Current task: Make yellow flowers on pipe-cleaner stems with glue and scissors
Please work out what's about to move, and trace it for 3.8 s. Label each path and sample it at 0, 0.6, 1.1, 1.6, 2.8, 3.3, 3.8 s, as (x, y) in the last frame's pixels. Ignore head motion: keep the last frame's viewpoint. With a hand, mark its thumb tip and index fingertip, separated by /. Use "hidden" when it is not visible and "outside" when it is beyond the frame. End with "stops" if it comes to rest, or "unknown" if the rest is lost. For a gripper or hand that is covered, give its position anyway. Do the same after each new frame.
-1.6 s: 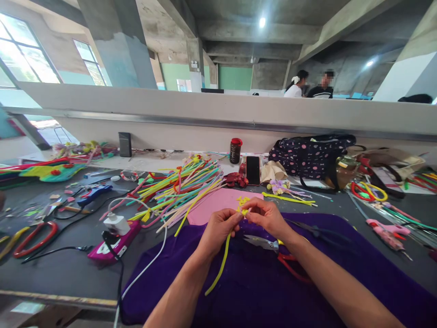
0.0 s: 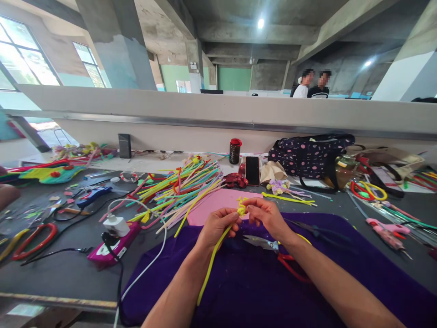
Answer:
yellow pipe-cleaner stem with flower bud: (214, 252) (219, 250) (221, 249) (226, 244) (226, 243) (227, 244) (228, 240)
left hand: (239, 214)/(239, 217) (238, 212)/(239, 218) (238, 212)/(239, 215) (236, 213)/(231, 205) (241, 218)/(236, 210) (236, 214)/(233, 208) (232, 212)/(229, 205)
right hand: (249, 208)/(244, 207) (241, 215)/(242, 219) (241, 216)/(241, 219) (247, 210)/(248, 213) (243, 217)/(243, 219) (239, 224)/(236, 219) (236, 225)/(235, 225)

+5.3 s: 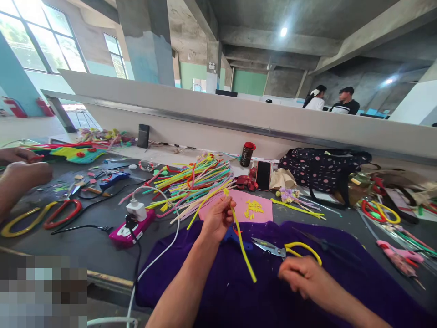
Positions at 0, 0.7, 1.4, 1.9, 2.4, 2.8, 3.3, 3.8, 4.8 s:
yellow pipe-cleaner stem with flower bud: (240, 237) (240, 239) (242, 239) (248, 239) (248, 239) (253, 237) (249, 240) stops
scissors with red and yellow handles: (287, 254) (288, 258) (318, 237) (273, 218) (269, 214) (266, 224) (263, 229) stops
left hand: (231, 199)/(230, 202) (238, 203)/(238, 206) (241, 204)/(240, 207) (242, 204)/(240, 206) (243, 205)/(241, 207) (246, 210)/(245, 214) (250, 212)/(248, 215) stops
right hand: (284, 272)/(283, 285) (307, 267)/(287, 241) (321, 240)/(315, 214) (267, 229)/(275, 196) (262, 220)/(267, 198) (260, 230)/(262, 208) (258, 236)/(259, 210) stops

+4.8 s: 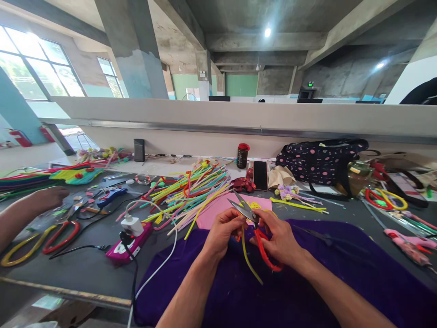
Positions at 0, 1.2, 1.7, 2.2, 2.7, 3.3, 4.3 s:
yellow pipe-cleaner stem with flower bud: (244, 246) (240, 245) (243, 244) (250, 247) (232, 263) (252, 261) (253, 265)
scissors with red and yellow handles: (259, 230) (260, 228) (266, 218) (277, 215) (272, 218) (277, 212) (271, 216)
left hand: (245, 218)/(244, 221) (241, 215)/(240, 218) (238, 213)/(240, 216) (242, 217)/(246, 222) (229, 211)/(234, 216) (256, 223)/(258, 230) (259, 227)/(260, 233)
right hand: (253, 239)/(253, 213) (255, 235)/(254, 212) (259, 227)/(259, 209) (261, 222)/(263, 206) (261, 223)/(261, 208) (269, 214)/(268, 202) (263, 223)/(262, 207)

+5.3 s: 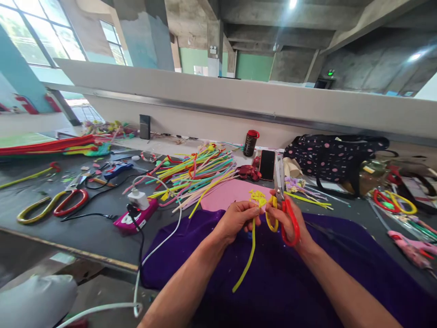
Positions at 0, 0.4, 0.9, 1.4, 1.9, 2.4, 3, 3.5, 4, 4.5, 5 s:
yellow pipe-cleaner stem with flower bud: (253, 246) (254, 246) (253, 245) (256, 237) (255, 237) (249, 236) (249, 237) (249, 236) (249, 235) (242, 237) (256, 245)
scissors with red and yellow handles: (281, 205) (284, 207) (280, 209) (278, 204) (272, 212) (269, 213) (269, 214) (269, 214) (268, 213) (272, 205) (283, 202)
left hand: (261, 209)/(263, 216) (263, 213)/(264, 221) (260, 210)/(262, 217) (254, 205)/(256, 207) (253, 204)/(254, 207) (249, 203)/(250, 205) (249, 203)/(250, 205) (249, 203)/(250, 205) (248, 202)/(249, 203) (244, 197)/(247, 201) (262, 210)/(262, 216)
right hand: (271, 208)/(272, 192) (272, 207)/(274, 192) (269, 209)/(270, 195) (268, 209)/(270, 194) (262, 218)/(265, 198) (261, 218)/(263, 199) (261, 219)/(262, 200) (260, 219)/(262, 200) (262, 217)/(264, 200) (263, 212)/(266, 195) (271, 209)/(273, 192)

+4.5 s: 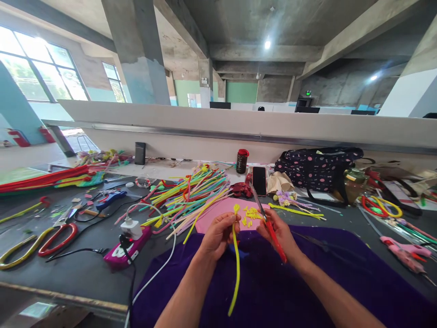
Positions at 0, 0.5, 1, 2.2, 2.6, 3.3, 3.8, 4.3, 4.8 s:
yellow pipe-cleaner stem with flower bud: (238, 258) (252, 265) (250, 266) (233, 261) (231, 259) (229, 258) (228, 258) (228, 257) (217, 256)
scissors with red and yellow handles: (266, 221) (274, 218) (273, 218) (267, 223) (270, 222) (268, 233) (266, 233) (266, 232) (292, 237)
left hand: (237, 216)/(240, 220) (255, 228)/(257, 234) (255, 229)/(255, 234) (249, 224)/(244, 228) (246, 224)/(244, 227) (247, 224)/(244, 228) (247, 225)/(244, 229) (246, 225)/(243, 228) (237, 215)/(236, 222)
right hand: (257, 230)/(259, 212) (264, 225)/(265, 209) (264, 224)/(264, 209) (258, 230)/(259, 213) (262, 233)/(261, 212) (259, 239)/(256, 219) (258, 240)/(256, 220) (259, 239)/(257, 219) (285, 240)/(281, 220)

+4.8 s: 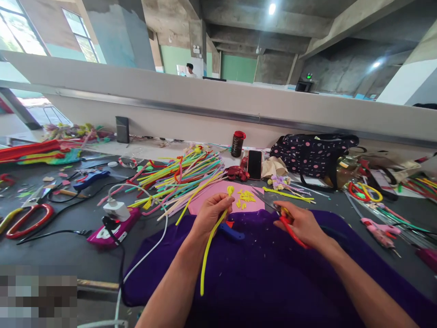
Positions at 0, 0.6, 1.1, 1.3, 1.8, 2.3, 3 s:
yellow pipe-cleaner stem with flower bud: (210, 239) (209, 236) (208, 236) (210, 234) (212, 226) (208, 232) (213, 225)
scissors with red and yellow handles: (283, 220) (293, 234) stops
right hand: (278, 223)/(275, 204) (299, 239)/(286, 221) (286, 229)/(278, 223) (268, 222)/(267, 224) (250, 226)/(251, 226) (256, 224)/(257, 227) (259, 220)/(255, 222)

